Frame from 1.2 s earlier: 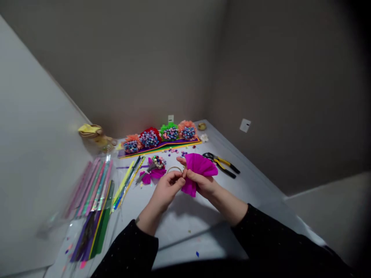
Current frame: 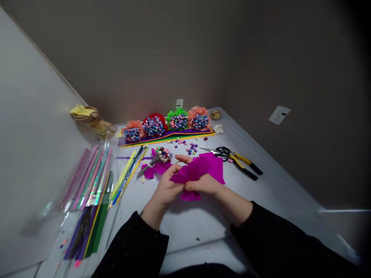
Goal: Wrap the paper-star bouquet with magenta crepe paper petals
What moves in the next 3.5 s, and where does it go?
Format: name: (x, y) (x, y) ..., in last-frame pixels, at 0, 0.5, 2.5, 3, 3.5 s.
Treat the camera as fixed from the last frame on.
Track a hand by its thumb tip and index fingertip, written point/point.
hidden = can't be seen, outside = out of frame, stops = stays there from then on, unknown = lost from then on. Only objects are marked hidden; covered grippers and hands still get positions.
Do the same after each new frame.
pleated magenta crepe paper flower: (192, 175) (184, 162) (190, 168) (190, 167) (185, 168)
left hand: (192, 184)/(186, 172) (180, 171)/(178, 171) (181, 171)/(179, 172) (181, 171)/(181, 173) (172, 171)/(172, 162)
right hand: (187, 188)/(175, 160) (183, 172)/(181, 170) unknown

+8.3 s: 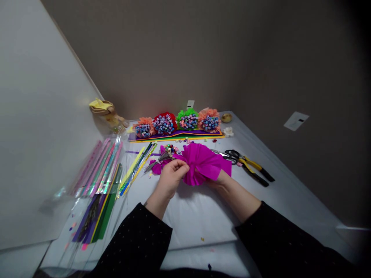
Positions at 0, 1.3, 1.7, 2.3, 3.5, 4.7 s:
pleated magenta crepe paper flower: (200, 164) (195, 165) (198, 163) (198, 165) (200, 158) (238, 139)
left hand: (189, 167)/(187, 169) (188, 171)/(189, 171) (191, 170)/(191, 169) (191, 167)/(188, 166) (189, 173)/(195, 167) (189, 176)/(189, 176)

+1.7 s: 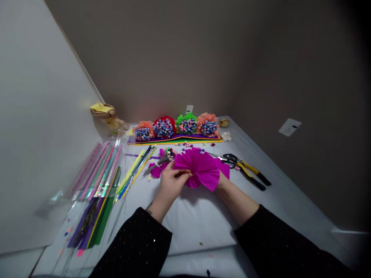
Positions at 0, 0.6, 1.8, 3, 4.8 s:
pleated magenta crepe paper flower: (197, 167) (197, 169) (200, 161) (236, 143) hidden
left hand: (190, 173)/(190, 172) (190, 171)/(187, 170) (188, 176)/(195, 170) (188, 180)/(188, 179) (183, 166)/(182, 158)
right hand: (193, 169)/(186, 161) (192, 170)/(192, 165) (191, 169)/(192, 166) (227, 147)/(228, 145) unknown

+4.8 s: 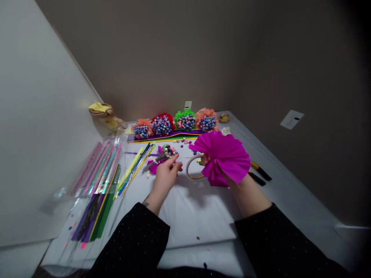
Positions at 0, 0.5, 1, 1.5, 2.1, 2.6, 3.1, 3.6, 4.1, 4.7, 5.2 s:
pleated magenta crepe paper flower: hidden (196, 194) (198, 171) (199, 154) (197, 155) (198, 152) (193, 158) (194, 157) (193, 157) stops
thin white tape roll: hidden (195, 162) (193, 160) (195, 169) (196, 180) (198, 193) (190, 191) (189, 179) (189, 169) hidden hidden
left hand: (180, 162)/(179, 155) (189, 167)/(189, 168) (190, 171)/(191, 172) (196, 173)/(197, 173) (188, 167)/(189, 169) (198, 183)/(199, 190) (192, 178)/(190, 183) (186, 165)/(186, 171) (188, 172)/(190, 167) (187, 171)/(193, 164) (189, 169)/(193, 162)

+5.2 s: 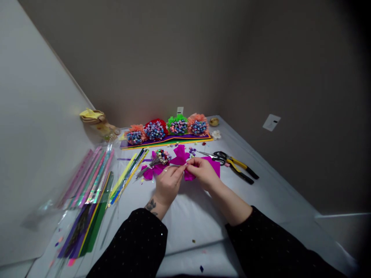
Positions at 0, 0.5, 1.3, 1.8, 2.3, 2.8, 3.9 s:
pleated magenta crepe paper flower: (184, 161) (183, 162) (184, 160) (185, 163) (183, 163) (184, 163) (169, 163)
left hand: (182, 173)/(186, 166) (178, 172)/(186, 166) (180, 168)/(179, 168) (182, 169)/(178, 171) (180, 169)/(181, 172) (179, 170)/(182, 175) (173, 169)/(172, 169)

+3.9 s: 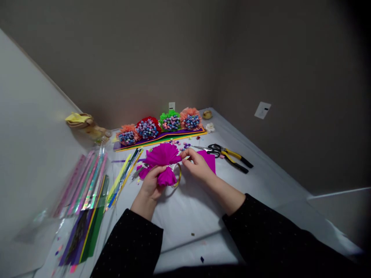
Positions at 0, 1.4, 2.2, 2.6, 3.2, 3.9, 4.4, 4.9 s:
pleated magenta crepe paper flower: (162, 161) (172, 168) (175, 163) (175, 161) (172, 162) (172, 165) (179, 169) (174, 171)
thin white tape roll: (173, 178) (180, 189) (178, 189) (180, 187) (180, 188) (184, 188) (188, 176) (187, 178)
left hand: (167, 167)/(166, 167) (174, 170)/(172, 172) (173, 169)/(174, 175) (175, 170)/(175, 172) (174, 169)/(171, 166) unknown
right hand: (182, 161)/(181, 159) (174, 172)/(180, 174) (173, 170)/(170, 156) (174, 169)/(174, 162) (175, 171)/(173, 166) (176, 172)/(174, 171) (185, 156)/(187, 156) (189, 154)/(190, 157)

